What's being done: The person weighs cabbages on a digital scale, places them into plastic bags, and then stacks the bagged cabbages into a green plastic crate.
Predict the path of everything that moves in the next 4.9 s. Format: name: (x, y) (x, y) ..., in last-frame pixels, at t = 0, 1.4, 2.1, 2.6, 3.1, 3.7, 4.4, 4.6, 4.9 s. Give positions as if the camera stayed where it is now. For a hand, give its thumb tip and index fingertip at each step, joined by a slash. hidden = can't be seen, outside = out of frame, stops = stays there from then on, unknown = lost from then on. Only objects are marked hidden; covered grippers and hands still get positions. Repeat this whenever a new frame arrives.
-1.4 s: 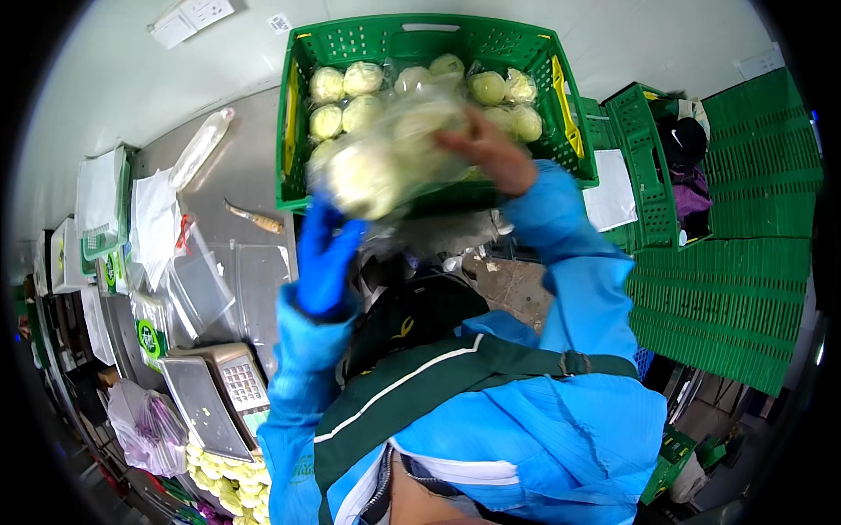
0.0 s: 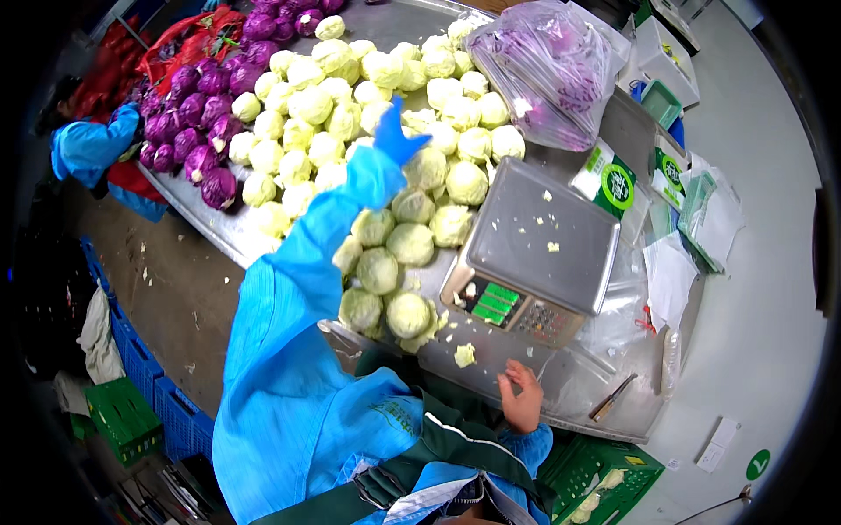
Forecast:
green cabbage: (378, 118) (559, 252) stops
green cabbage: hidden (353, 113) (505, 225) (505, 225) (518, 274) (413, 409) (292, 429) (298, 416) (336, 424)
left hand: (431, 137)/(397, 96) (374, 122)/(358, 90) (445, 232)/(441, 202) (498, 257)/(487, 210) (529, 299)/(522, 254) (381, 422)/(378, 394) (285, 443)/(274, 423) (283, 438)/(272, 413) (322, 422)/(324, 401)
right hand: (503, 377)/(512, 363) (561, 280)/(586, 274) (532, 376)/(552, 374) (543, 363)/(555, 355) (545, 342)/(518, 323) (412, 404)/(382, 394) (300, 440)/(279, 412) (296, 419)/(288, 390) (346, 438)/(332, 402)

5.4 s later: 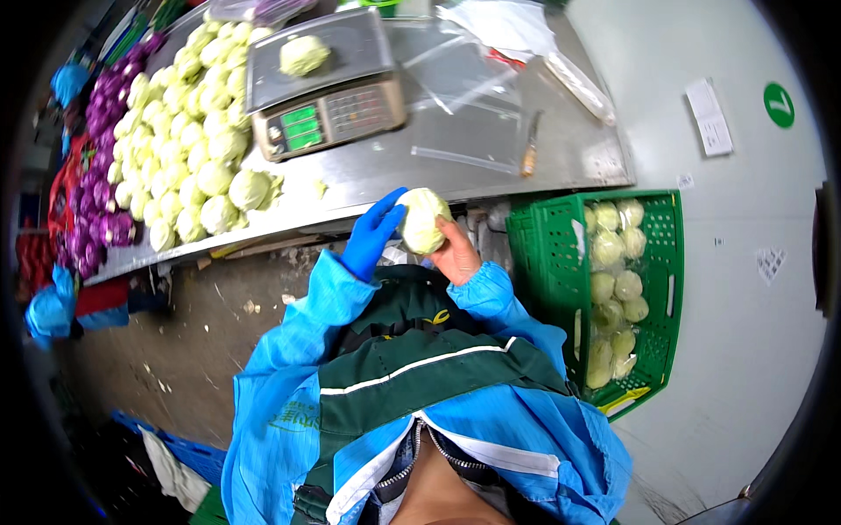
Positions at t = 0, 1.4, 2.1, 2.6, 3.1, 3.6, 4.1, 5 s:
green cabbage: (302, 55) (302, 55) (302, 55) (302, 55) (302, 55) (370, 82) (458, 157) (457, 117)
green cabbage: (422, 219) (463, 152) (467, 142) (482, 118) (480, 112) (477, 103) (472, 92) (472, 92)
clear plastic bag: (467, 134) (471, 121) (465, 123) (454, 122) (439, 174) (442, 171) (458, 102) (464, 127)
left hand: (400, 209)/(404, 194) (444, 148)/(438, 139) (460, 182)/(470, 162) (429, 173)/(427, 136) (437, 169)/(445, 156) (437, 145)/(442, 129) (447, 138)/(448, 127) (456, 172)/(470, 156)
right hand: (440, 218)/(426, 203) (472, 139)/(468, 142) (449, 151)/(476, 128) (472, 132)/(502, 122) (332, 82)/(321, 37) (384, 70)/(367, 70) (445, 173)/(473, 138) (455, 117)/(482, 117)

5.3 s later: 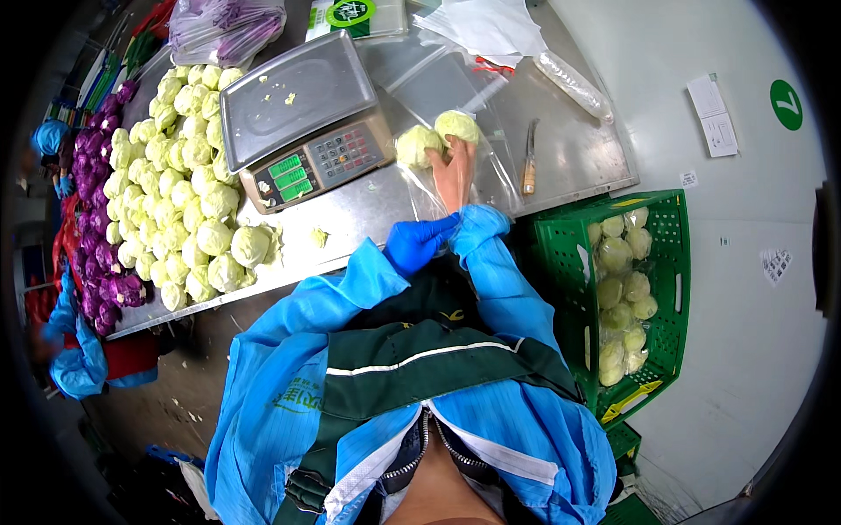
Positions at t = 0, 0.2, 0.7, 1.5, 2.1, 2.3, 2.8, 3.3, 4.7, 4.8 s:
green cabbage: (418, 146) (418, 146) (418, 146) (418, 146) (418, 146) (423, 153) (420, 155) (420, 155) (423, 182) (422, 185)
green cabbage: (456, 130) (460, 130) (468, 145) (468, 145) (468, 145) (468, 145) (468, 145) (468, 145) (463, 184) (461, 188)
clear plastic bag: (453, 168) (457, 170) (458, 190) (470, 202) (474, 188) (461, 187) (456, 198) (445, 205) (448, 169) (448, 174)
left hand: (439, 232)/(452, 215) (443, 237)/(453, 218) (443, 259)/(458, 238) (509, 228)/(514, 228) (509, 221)/(523, 215) (430, 167)/(432, 151) (414, 194)/(422, 202) (392, 212)/(399, 213) (410, 137)/(411, 138) (412, 154)/(408, 148)
right hand: (430, 152)/(450, 135) (437, 154)/(453, 141) (510, 246)/(516, 245) (518, 237)/(521, 238) (474, 345)/(477, 348) (493, 321)/(498, 320) (507, 204)/(502, 214) (501, 215)/(489, 225) (488, 156)/(488, 164) (483, 171)/(487, 171)

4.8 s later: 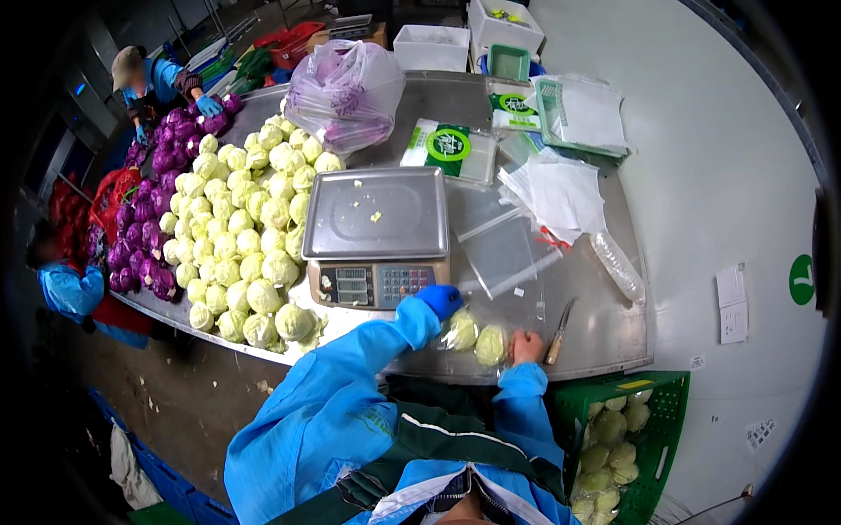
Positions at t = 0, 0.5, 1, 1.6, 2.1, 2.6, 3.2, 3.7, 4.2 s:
green cabbage: (459, 329) (454, 342) (460, 332) (626, 407) (607, 424) hidden hidden hidden hidden
green cabbage: (491, 345) (492, 343) (528, 366) (649, 435) (634, 437) hidden hidden hidden hidden
clear plastic bag: (484, 328) (484, 341) (496, 348) (635, 423) (619, 429) hidden hidden hidden hidden
green cabbage: hidden hidden hidden hidden hidden hidden (216, 205) (221, 198) (314, 216)
left hand: (460, 302)/(458, 295) (458, 361)/(474, 313) (474, 326)/(484, 321) (553, 402)/(557, 395) (469, 393)/(474, 390) (409, 356)/(422, 353) (237, 222)/(225, 210) (234, 206)/(216, 191) (280, 248)/(282, 227)
right hand: (515, 332)/(519, 333) (475, 335)/(488, 331) (510, 380)/(535, 335) (630, 434)/(650, 430) (637, 426)/(653, 433) (468, 367)/(475, 356) (310, 329)/(310, 316) (302, 309)/(303, 294) (317, 229)/(341, 196)

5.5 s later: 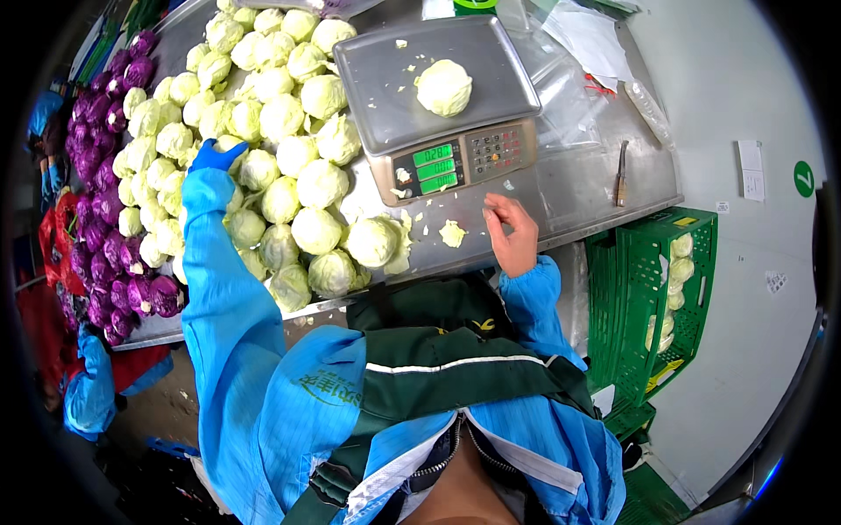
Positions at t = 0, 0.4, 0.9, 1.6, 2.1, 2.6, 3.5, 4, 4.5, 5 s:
green cabbage: (230, 151) (387, 100) (391, 114) (391, 114) (373, 111) (331, 161) hidden hidden hidden hidden
large green cabbage: (281, 118) (281, 118) (281, 118) (281, 118) (281, 118) (288, 111) (398, 101) (399, 102) (399, 102) (380, 135)
left hand: (247, 139)/(217, 132) (401, 116)/(367, 59) (276, 145)/(273, 135) (294, 162)/(290, 154) (321, 186)/(315, 177) (306, 121)/(269, 98) (403, 128)/(385, 64) (312, 144)/(295, 122) (397, 129)/(376, 66) (391, 169)/(373, 108)
right hand: (493, 212)/(495, 198) (490, 224)/(491, 211) (506, 223)/(505, 213) (486, 113)/(484, 102) (381, 135)/(366, 85) (342, 187)/(343, 127) (407, 235)/(401, 209) (428, 219)/(425, 201) (459, 179)/(460, 166) (421, 152)/(429, 135)

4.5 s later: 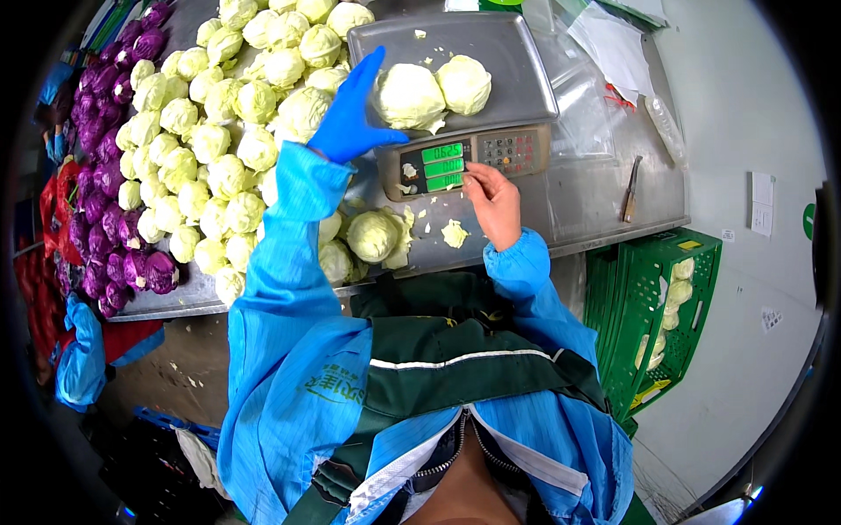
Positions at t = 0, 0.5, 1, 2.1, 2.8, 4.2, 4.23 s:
large green cabbage: (409, 96) (385, 131) (400, 163) (560, 274) (618, 252) (593, 188) (595, 186)
clear plastic bag: (583, 199) (583, 199) (583, 199) (583, 199) (590, 188) (609, 206) (608, 206)
left hand: (404, 124)/(386, 57) (394, 168)/(380, 100) (421, 214)/(379, 114) (526, 242)/(528, 274) (565, 206)/(566, 195) (586, 251)/(596, 244) (585, 253)/(594, 245)
right hand: (464, 180)/(466, 166) (427, 153)/(437, 135) (445, 244)/(446, 212) (564, 299)/(559, 240) (620, 267)/(610, 237) (579, 196)/(605, 184) (585, 192)/(605, 184)

